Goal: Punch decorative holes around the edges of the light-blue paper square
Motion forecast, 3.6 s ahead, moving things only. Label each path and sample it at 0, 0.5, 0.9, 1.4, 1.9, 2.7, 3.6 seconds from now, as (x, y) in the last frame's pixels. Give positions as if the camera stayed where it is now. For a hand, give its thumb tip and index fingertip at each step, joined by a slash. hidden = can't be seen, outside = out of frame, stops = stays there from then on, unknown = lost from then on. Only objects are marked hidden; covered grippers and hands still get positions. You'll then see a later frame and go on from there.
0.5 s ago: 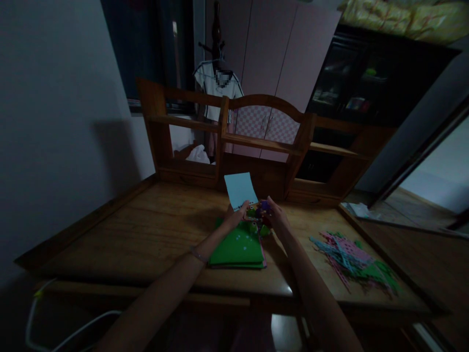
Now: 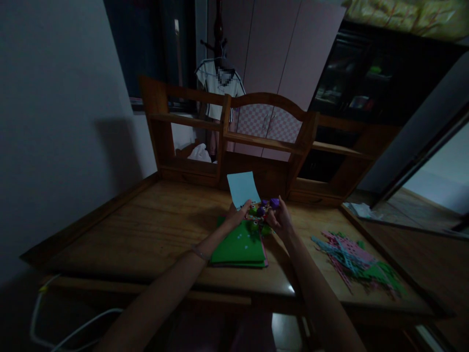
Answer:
light-blue paper square: (243, 189) (243, 188) (245, 186) (247, 188) (248, 189) (250, 191) (253, 193)
purple craft punch: (274, 203) (268, 205) (261, 205) (258, 204) (258, 203) (260, 206) (260, 207)
right hand: (281, 198)/(272, 212) (274, 199)/(268, 208) (262, 207)/(260, 204) (259, 209)/(258, 204) (260, 207)/(259, 204) (264, 206)/(262, 205) (264, 205)/(261, 207)

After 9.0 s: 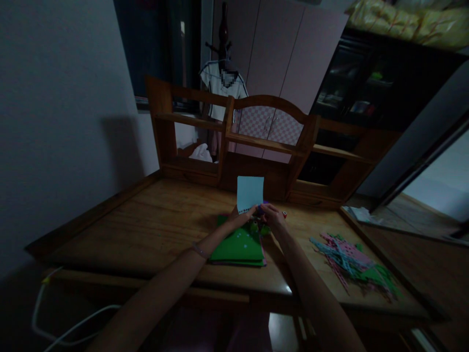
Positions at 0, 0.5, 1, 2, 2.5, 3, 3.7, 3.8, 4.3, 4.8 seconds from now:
purple craft punch: (259, 209) (259, 206) (258, 206) (257, 208) (258, 206) (261, 204) (271, 206) (271, 207) (265, 204) (266, 202)
right hand: (263, 206)/(261, 208) (263, 204)/(259, 206) (262, 206)/(259, 205) (261, 206)/(258, 208) (263, 205)/(260, 207) (268, 200)/(263, 204) (274, 202)/(266, 204) (274, 203)/(266, 204) (269, 202)/(265, 204) (262, 207)/(261, 207)

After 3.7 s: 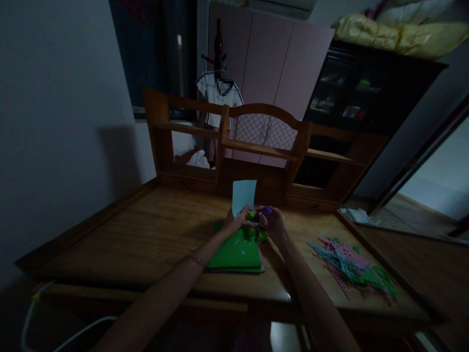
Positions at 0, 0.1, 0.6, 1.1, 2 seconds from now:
light-blue paper square: (243, 196) (243, 196) (240, 197) (241, 195) (254, 192)
right hand: (270, 207)/(262, 209) (271, 207)/(262, 209) (266, 207)/(262, 209) (259, 212)/(258, 212) (271, 208)/(269, 208)

